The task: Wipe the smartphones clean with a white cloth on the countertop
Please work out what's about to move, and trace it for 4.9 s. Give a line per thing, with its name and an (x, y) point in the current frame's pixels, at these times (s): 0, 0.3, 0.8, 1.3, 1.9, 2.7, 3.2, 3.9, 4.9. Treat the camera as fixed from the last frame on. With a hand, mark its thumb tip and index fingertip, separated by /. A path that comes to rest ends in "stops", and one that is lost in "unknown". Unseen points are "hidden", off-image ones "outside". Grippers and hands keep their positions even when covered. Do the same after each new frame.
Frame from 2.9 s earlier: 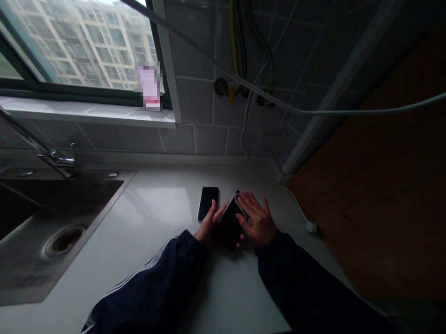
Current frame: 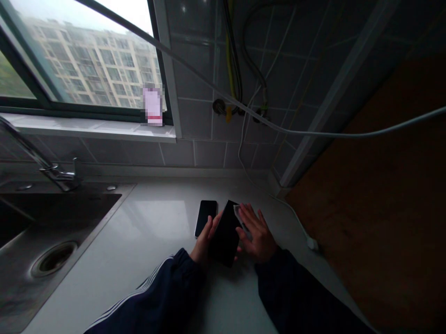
smartphone with white back: (226, 233) (225, 229) (227, 231) (220, 223) (226, 227) (221, 219) (230, 239) stops
small white cloth: (240, 215) (228, 224) (233, 219) (222, 242) (231, 226) (224, 236) (237, 218) hidden (242, 214)
left hand: (212, 216)/(223, 211) (208, 214)/(219, 209) (212, 216)/(222, 210) (202, 211)/(220, 208) (208, 213)/(224, 210) (213, 214)/(223, 208) (225, 228)/(237, 219) (227, 226)/(237, 218) (224, 224)/(236, 220)
right hand: (239, 230)/(235, 211) (232, 241)/(224, 222) (233, 238)/(229, 216) (226, 256)/(217, 251) (235, 238)/(226, 226) (228, 255)/(221, 235) (233, 241)/(235, 213) unknown

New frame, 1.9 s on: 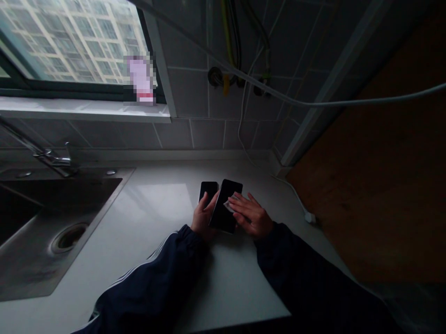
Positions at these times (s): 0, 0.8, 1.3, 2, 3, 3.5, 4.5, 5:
smartphone with white back: (226, 205) (222, 198) (231, 215) stops
small white cloth: (231, 203) (225, 212) (237, 195) hidden (243, 192) (231, 201) (244, 192) (239, 194)
left hand: (208, 192)/(224, 189) (213, 193)/(224, 187) (226, 204)/(237, 197) (227, 203)/(237, 196) (224, 201)/(236, 198) (225, 200)/(237, 201) (228, 205)/(237, 197) (228, 203)/(237, 197)
right hand: (236, 214)/(227, 203) (229, 229)/(222, 212) (234, 217)/(236, 191) unknown

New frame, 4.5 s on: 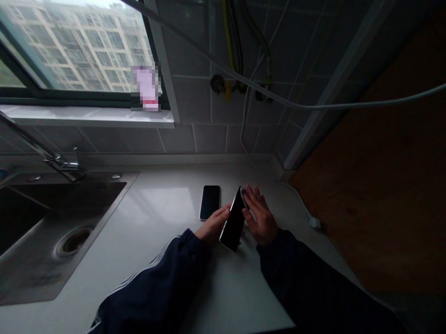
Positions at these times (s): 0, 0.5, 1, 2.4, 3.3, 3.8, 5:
smartphone with white back: (233, 219) (232, 217) (235, 220) (234, 195) (228, 201) (232, 205) (234, 227)
small white cloth: (246, 197) (242, 199) (240, 198) (258, 210) (254, 212) (260, 211) (240, 201)
left hand: (231, 210)/(239, 202) (230, 207)/(240, 202) (232, 213)/(239, 203) (229, 208)/(209, 185) (226, 203)/(225, 198) (233, 211)/(233, 208) (233, 218)/(233, 219)
right hand: (243, 211)/(242, 191) (239, 215)/(240, 193) (235, 225)/(238, 196) (245, 204)/(245, 203) (240, 208)/(238, 207) (249, 205)/(244, 196) (238, 218)/(232, 201)

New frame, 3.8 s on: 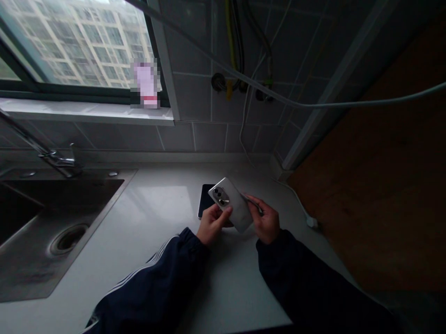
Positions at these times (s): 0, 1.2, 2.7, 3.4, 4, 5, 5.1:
smartphone with white back: (231, 204) (233, 225) (224, 197) (223, 204) (230, 195) (235, 205) (235, 205)
small white cloth: (259, 210) (239, 200) (234, 210) (236, 216) (248, 206) (244, 211) (243, 211)
left hand: (232, 209)/(232, 207) (232, 217)/(232, 218) (228, 206)/(221, 199) (224, 202)/(219, 200) (228, 206)/(216, 188) (239, 227)/(232, 197) (234, 226)/(231, 198)
right hand: (248, 204)/(243, 195) (237, 217)/(231, 200) (239, 218)/(229, 203) (238, 220)/(228, 203) (241, 206)/(237, 199) (246, 221)/(236, 203) (246, 221)/(235, 203)

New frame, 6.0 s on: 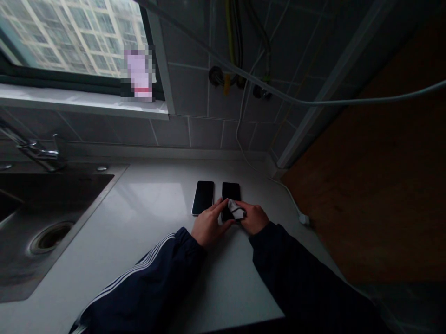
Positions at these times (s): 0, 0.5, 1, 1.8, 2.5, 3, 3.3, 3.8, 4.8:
small white cloth: (236, 210) (229, 205) (233, 210) (226, 207) (227, 219) (225, 212) (231, 224) (223, 220) (232, 209)
left hand: (232, 220)/(228, 199) (228, 212)/(230, 203) (228, 208)/(232, 203) (224, 202)/(219, 201) (224, 203)/(223, 203) (227, 207)/(223, 207) (220, 199)/(215, 201) (217, 197)/(211, 197) (226, 206)/(213, 187)
right hand: (234, 215)/(231, 201) (238, 207)/(233, 195) (236, 205)/(235, 204) (237, 206)/(237, 209) (232, 213)/(233, 213) (228, 217)/(230, 219) (242, 204)/(245, 212) (228, 219)/(226, 215) (244, 196)/(250, 203)

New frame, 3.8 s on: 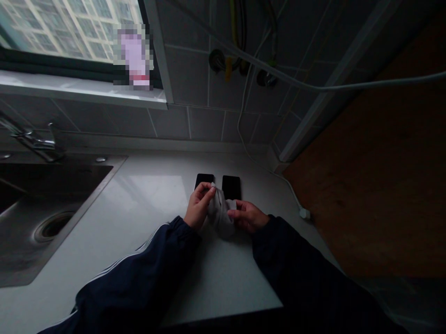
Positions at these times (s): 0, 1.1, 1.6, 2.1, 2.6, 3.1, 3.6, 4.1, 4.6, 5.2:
small white cloth: (222, 212) (232, 201) (231, 200) (231, 196) (231, 194) (234, 202) (225, 202) (227, 202) (234, 198) (234, 198)
left hand: (216, 189)/(211, 190) (225, 198)/(212, 179) (226, 203)/(222, 186) (220, 201)/(219, 184) (217, 193)/(218, 191) (225, 195)/(222, 192) (225, 196)/(228, 189) (221, 196)/(221, 183) (209, 197)/(197, 173) (211, 195)/(198, 167)
right hand: (227, 212)/(226, 207) (245, 189)/(250, 196) (245, 189)/(251, 184) (245, 188)/(246, 187) (242, 195)/(242, 193) (246, 189)/(250, 194) (226, 212)/(224, 205) (228, 205)/(233, 205) (235, 198)/(240, 194) (235, 197)/(236, 193)

